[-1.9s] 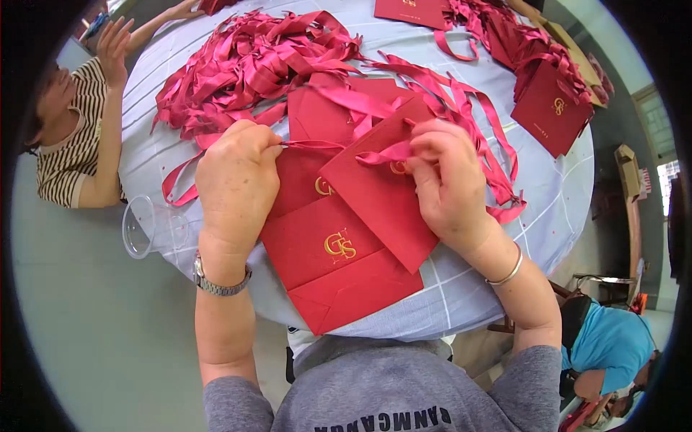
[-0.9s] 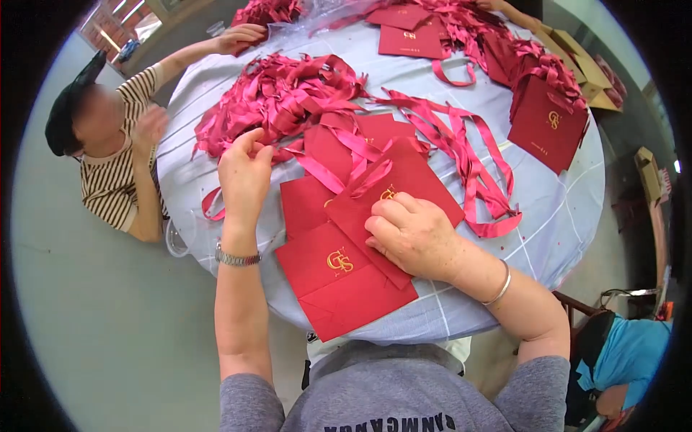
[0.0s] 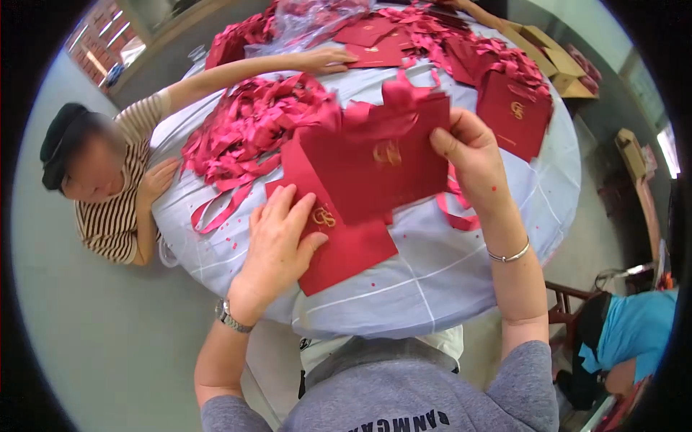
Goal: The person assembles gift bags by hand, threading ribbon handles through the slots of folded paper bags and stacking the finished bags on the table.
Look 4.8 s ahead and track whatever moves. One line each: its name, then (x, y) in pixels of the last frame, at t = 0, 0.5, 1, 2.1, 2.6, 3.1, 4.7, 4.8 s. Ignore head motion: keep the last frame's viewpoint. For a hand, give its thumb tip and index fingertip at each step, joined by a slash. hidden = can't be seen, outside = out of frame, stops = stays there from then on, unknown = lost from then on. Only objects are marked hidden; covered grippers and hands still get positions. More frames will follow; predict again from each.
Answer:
red paper gift bag with gold logo: (381, 160) (541, 102) (515, 112) (500, 113) (498, 113) hidden (496, 116) (482, 122)
pink satin ribbon: (395, 103) (526, 65) (525, 99) (522, 98) (522, 98) hidden (522, 98) (522, 98)
left hand: (317, 239)/(308, 197) (323, 208)/(322, 172) (320, 211)/(323, 173) (339, 212)/(332, 177) (339, 212)/(333, 177) unknown
right hand: (431, 135)/(424, 120) (552, 107)/(552, 98) (535, 128)/(538, 125) stops

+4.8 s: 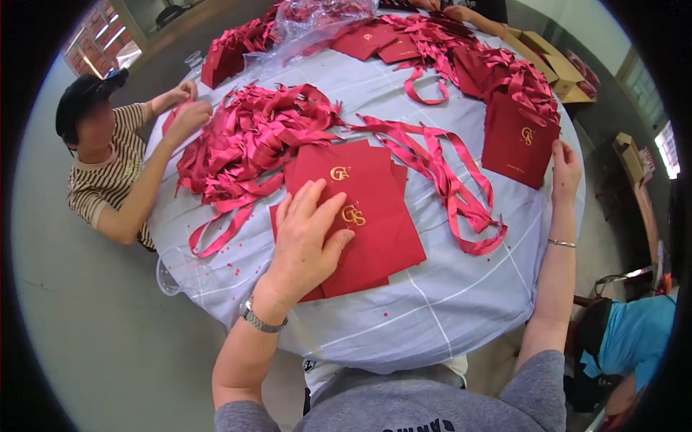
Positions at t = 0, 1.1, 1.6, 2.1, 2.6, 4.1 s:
red paper gift bag with gold logo: (363, 232) (357, 250) (356, 260) (355, 260) (358, 264) (353, 272)
pink satin ribbon: hidden (467, 108) (406, 218) (411, 219) (387, 224) (378, 224)
left hand: (345, 235)/(339, 197) (327, 215)/(321, 199) (332, 221)/(325, 212) (343, 216)/(332, 205) (345, 227)/(348, 216) (346, 233)/(350, 217)
right hand: (555, 144)/(556, 141) (489, 111)/(487, 105) (402, 207)/(404, 189) (341, 160)/(344, 156) (377, 228)/(380, 225) (371, 226)/(376, 227)

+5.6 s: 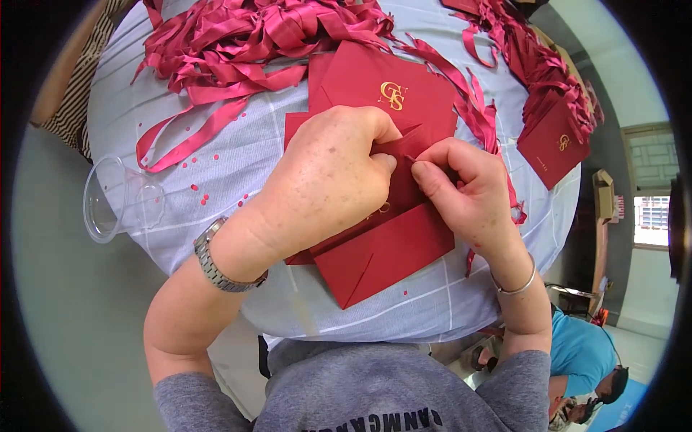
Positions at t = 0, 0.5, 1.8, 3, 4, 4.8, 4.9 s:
red paper gift bag with gold logo: (381, 221) (386, 237) (380, 247) (406, 202) (390, 197) (397, 216) (394, 220)
pink satin ribbon: (422, 165) (471, 254) (428, 200) (467, 170) (501, 206) (473, 176) (423, 174)
left hand: (379, 159)/(377, 139) (383, 162)/(387, 146) (387, 175)/(399, 168) (359, 162)/(350, 140) (342, 156)/(332, 135) (356, 171)/(352, 154) (367, 177)/(367, 158)
right hand: (417, 170)/(423, 168) (419, 157)/(427, 154) (414, 213)/(420, 172) (473, 190)/(476, 139) (552, 270)/(557, 263) (428, 245)/(435, 234) (406, 208)/(409, 198)

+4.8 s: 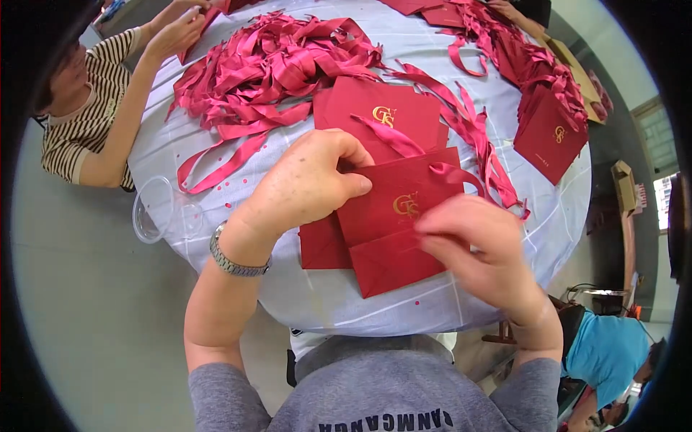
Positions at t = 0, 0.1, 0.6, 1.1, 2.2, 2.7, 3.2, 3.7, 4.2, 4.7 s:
red paper gift bag with gold logo: (402, 221) (399, 224) (408, 215) (404, 223) (412, 214) (417, 220) (421, 197) (427, 197) (422, 190) (427, 188)
pink satin ribbon: (460, 176) (417, 181) (412, 176) (472, 164) (409, 173) (476, 164) (448, 138) (439, 168) (422, 186) (413, 161)
left hand: (362, 184)/(359, 171) (372, 189)/(371, 173) (383, 187)/(380, 172) (377, 186)/(379, 176) (383, 184)/(382, 171) (380, 180)/(388, 177) (367, 173)/(373, 165) (364, 175)/(369, 173) (355, 166)/(362, 160) (294, 101)/(294, 103)
right hand: (427, 242)/(430, 230) (406, 212)/(405, 202) (420, 183)/(423, 171) (411, 196)/(413, 189) (416, 177)/(422, 156) (405, 208)/(415, 185) (420, 216)/(422, 172) (471, 165)/(468, 160) (458, 219)/(461, 199) (393, 264)/(383, 230)

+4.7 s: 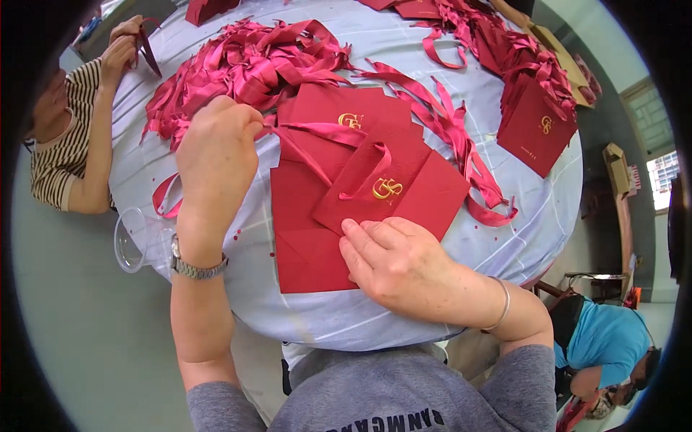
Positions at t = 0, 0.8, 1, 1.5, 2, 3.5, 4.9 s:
red paper gift bag with gold logo: (396, 194) (394, 196) (382, 193) (363, 182) (468, 116) (379, 224) (371, 234)
pink satin ribbon: (378, 167) (355, 170) (332, 177) (312, 163) (369, 172) (364, 107) (355, 118)
pink satin ribbon: hidden hidden hidden hidden hidden (492, 116) (409, 185)
left hand: (250, 119)/(251, 120) (297, 124)/(295, 120) (276, 117)/(273, 116) (258, 123)/(256, 113) (236, 79)/(234, 65) (368, 177)/(358, 158) (363, 189)/(365, 169)
right hand: (366, 275)/(351, 242) (366, 274)/(355, 246) (366, 278)/(357, 255) (378, 216)/(371, 179) (544, 126)/(557, 99) (513, 123)/(498, 104) (414, 189)/(413, 184)

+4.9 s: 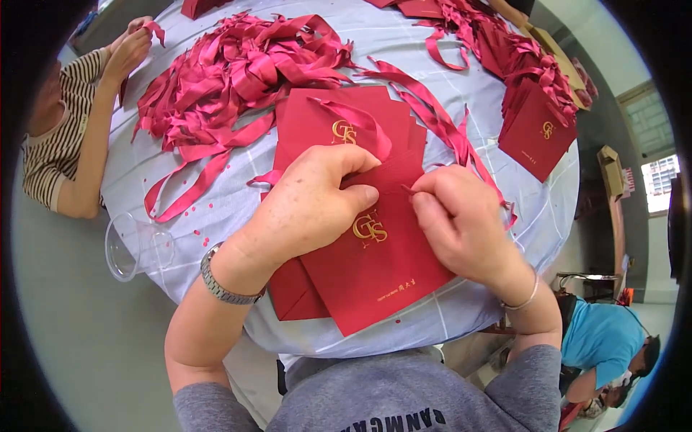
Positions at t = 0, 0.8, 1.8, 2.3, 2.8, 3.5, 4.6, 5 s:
red paper gift bag with gold logo: (375, 240) (373, 241) (363, 261) (376, 268) (392, 239) (365, 210) (372, 219) (372, 228)
pink satin ribbon: (362, 119) (360, 120) (323, 126) (314, 218) (383, 121) (347, 99) (368, 108) (373, 107)
pink satin ribbon: (416, 191) (401, 188) (395, 196) (366, 173) (414, 168) (433, 205) (402, 167) (377, 157)
left hand: (369, 193)/(370, 172) (369, 197)/(376, 177) (373, 191)/(384, 183) (290, 122)/(292, 117) (349, 209)/(346, 187) (322, 153)/(318, 154) (336, 170)/(333, 161) (346, 191)/(346, 176)
right hand: (421, 195)/(420, 190) (406, 191)/(408, 188) (384, 211)/(398, 185) (404, 224)/(412, 195) (417, 183)/(421, 153) (466, 247)/(457, 205) (404, 195)/(395, 193) (384, 161)/(385, 154)

